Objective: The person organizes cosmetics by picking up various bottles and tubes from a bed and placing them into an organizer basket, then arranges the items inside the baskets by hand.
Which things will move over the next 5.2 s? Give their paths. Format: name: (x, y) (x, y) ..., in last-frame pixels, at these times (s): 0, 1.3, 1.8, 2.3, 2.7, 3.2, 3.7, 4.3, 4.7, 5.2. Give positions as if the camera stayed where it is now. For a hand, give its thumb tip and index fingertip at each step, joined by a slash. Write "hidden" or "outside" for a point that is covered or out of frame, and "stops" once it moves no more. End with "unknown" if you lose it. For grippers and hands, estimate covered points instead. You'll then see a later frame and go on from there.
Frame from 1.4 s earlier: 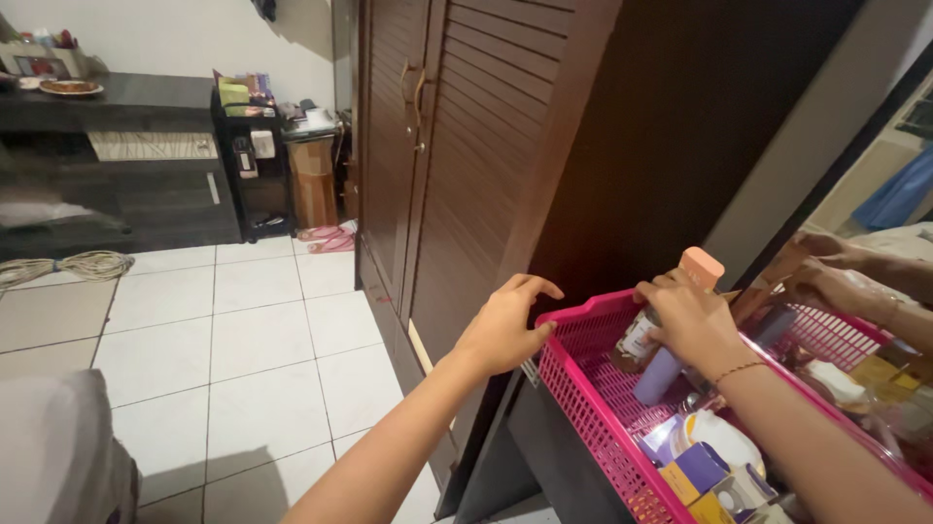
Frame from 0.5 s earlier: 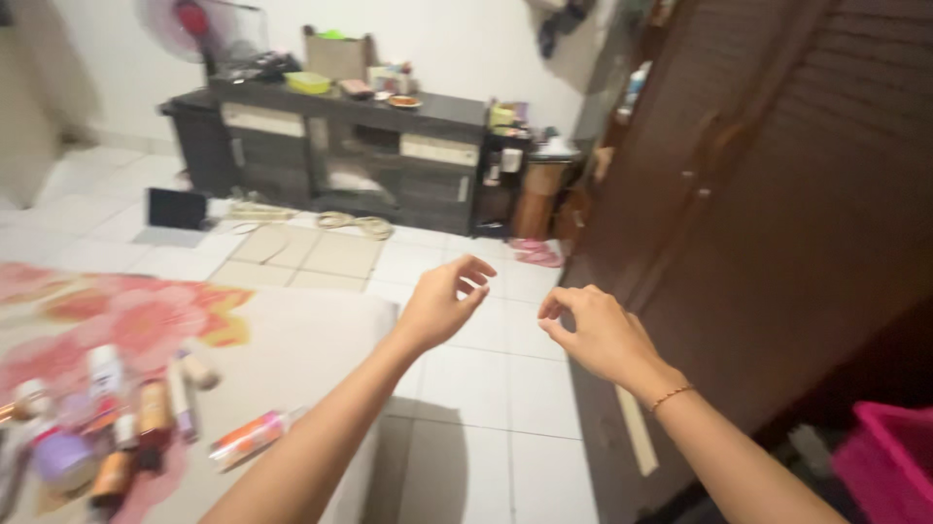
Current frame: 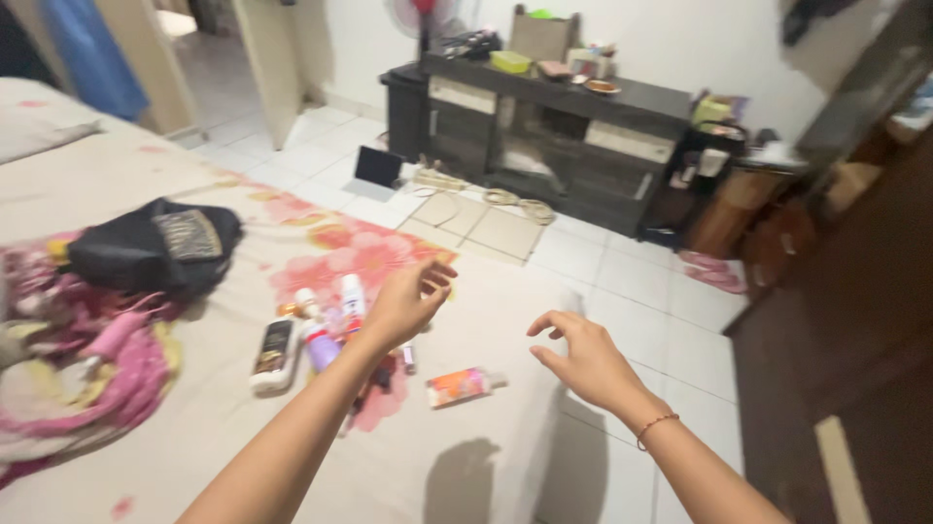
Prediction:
white lotion bottle with black label and gold cap: (276, 354) (281, 360) (322, 337) (726, 353) outside hidden outside outside outside outside
left hand: (447, 290)/(450, 277) (308, 393)/(264, 380) (333, 388)/(300, 343) (660, 408)/(666, 320) outside outside outside outside outside outside
right hand: (533, 351)/(535, 336) (436, 382)/(430, 362) (478, 376)/(478, 357) (807, 316)/(778, 300) outside unknown

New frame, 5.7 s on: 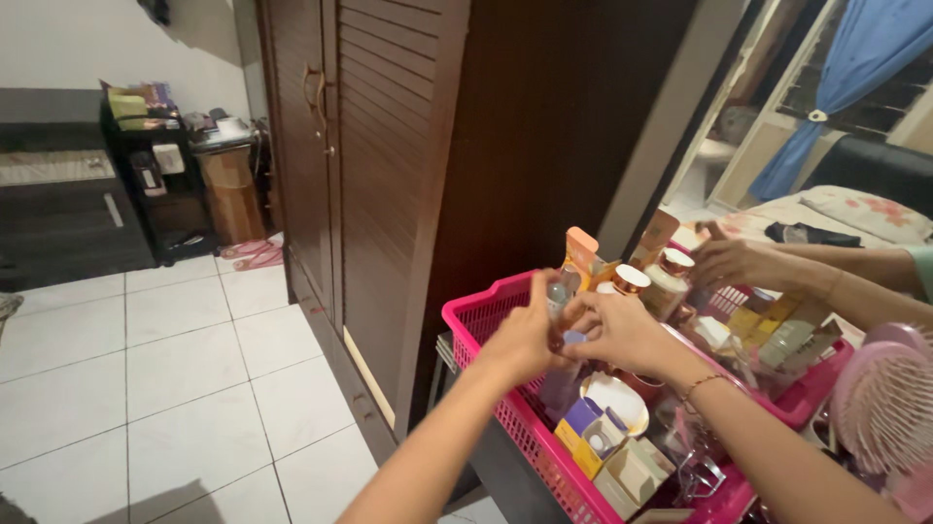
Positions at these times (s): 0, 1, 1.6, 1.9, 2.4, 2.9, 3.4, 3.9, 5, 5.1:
purple bottle with red band and white cap: hidden hidden hidden hidden hidden hidden outside outside (451, 318) (526, 300)
clear bottle with white label: (557, 301) (532, 313) stops
slim lavender bottle: (561, 373) (549, 381) hidden hidden hidden hidden hidden hidden (536, 380) (536, 380)
left hand: (572, 365)/(558, 278) (527, 384)/(530, 332) (256, 347)/(241, 369) outside outside outside outside outside (453, 382)/(448, 279) (506, 362)/(492, 273)
right hand: (567, 352)/(566, 324) (548, 380)/(545, 338) (329, 342)/(321, 333) (50, 482)/(69, 461) outside outside outside outside (487, 282)/(496, 244) (560, 280)/(560, 244)

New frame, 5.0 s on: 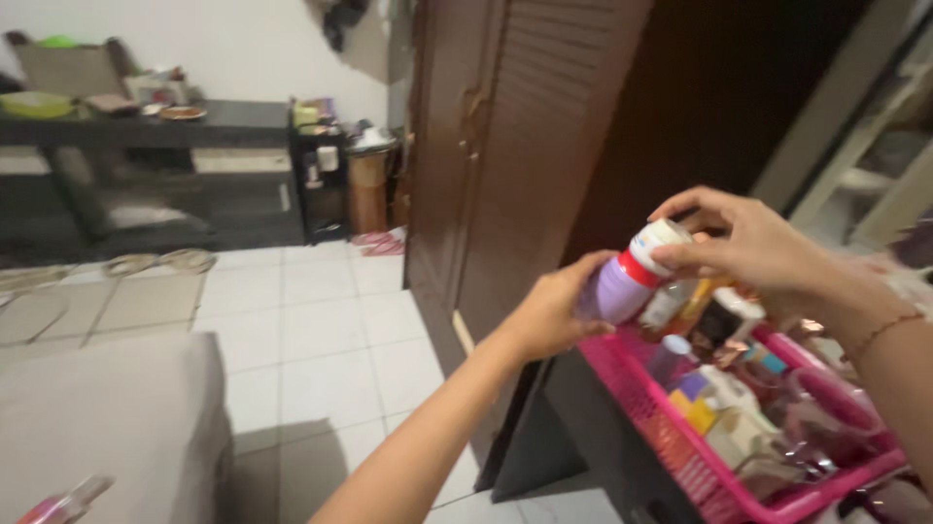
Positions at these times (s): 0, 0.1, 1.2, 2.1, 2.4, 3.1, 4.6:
purple bottle with red band and white cap: (630, 275) (683, 276) (689, 328) stops
left hand: (612, 333)/(615, 253) (652, 331)/(645, 257) (644, 326)/(649, 305) (574, 268)/(553, 284) (438, 279)/(429, 287) outside outside
right hand: (657, 254)/(661, 229) (713, 265)/(711, 238) (701, 330)/(705, 293) (624, 295)/(647, 292) (505, 303)/(526, 303) (97, 485)/(85, 472) (23, 504)/(25, 495)

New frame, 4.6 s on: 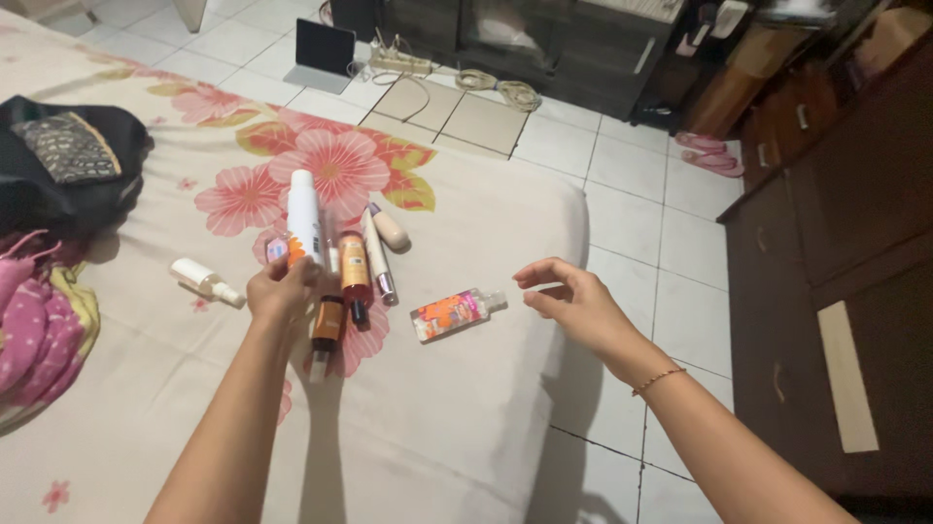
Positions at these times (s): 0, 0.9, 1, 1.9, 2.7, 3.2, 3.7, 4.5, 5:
tall white spray can with orange print: (303, 226) (864, 292) outside hidden hidden hidden outside outside outside
left hand: (308, 259)/(304, 255) (709, 342)/(736, 274) (780, 361)/(810, 281) outside outside outside outside outside outside
right hand: (526, 297)/(520, 286) outside/(892, 228) outside unknown

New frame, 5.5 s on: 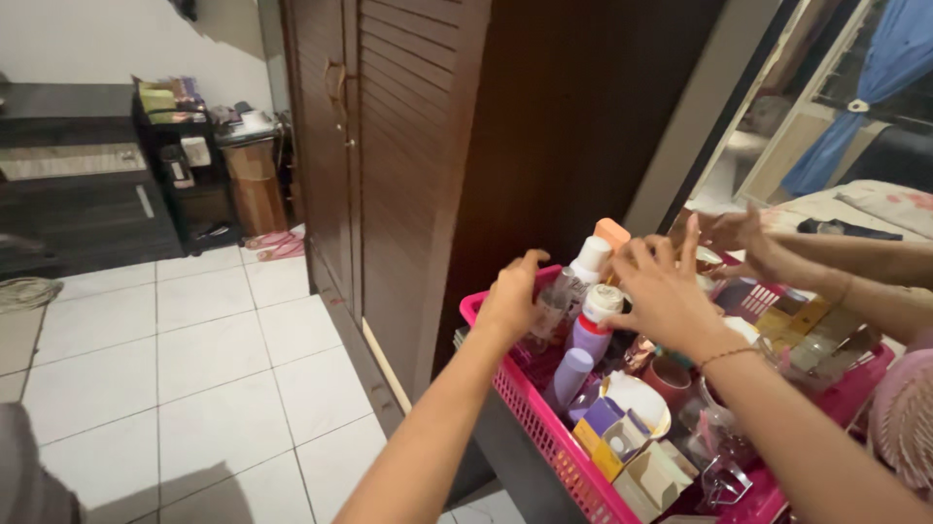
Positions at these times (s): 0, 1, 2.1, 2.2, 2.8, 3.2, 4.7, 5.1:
orange mist bottle with black cap: hidden outside outside outside outside outside (544, 295) (522, 313)
left hand: (539, 307)/(546, 252) outside outside outside outside outside (559, 294)/(534, 264) (526, 329)/(521, 281)
right hand: (606, 328)/(612, 270) outside outside outside outside outside (547, 288)/(561, 237) (534, 319)/(527, 280)

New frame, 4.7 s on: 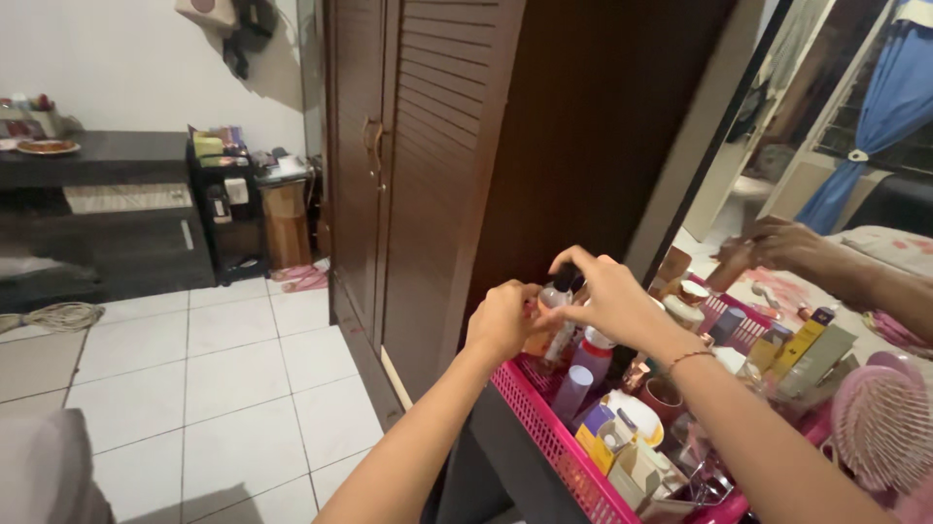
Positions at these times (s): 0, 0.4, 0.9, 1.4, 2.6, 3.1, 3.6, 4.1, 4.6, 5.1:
orange mist bottle with black cap: (547, 317) (531, 338) (535, 345) (524, 338) stops
flat clear bottle with orange and pink label: outside outside outside outside outside outside outside (334, 335) (641, 264) (677, 294)
left hand: (561, 320)/(540, 295) (534, 352)/(529, 311) (510, 333)/(511, 310) (460, 323)/(461, 300) outside outside outside (313, 380)/(301, 326) (536, 333)/(548, 312) (600, 322)/(606, 309)
right hand: (550, 313)/(561, 272) (540, 343)/(535, 310) (548, 340)/(543, 318) (532, 339)/(514, 297) outside outside (84, 492)/(102, 454) (355, 298)/(355, 301) (661, 213)/(663, 210) (693, 258)/(705, 246)

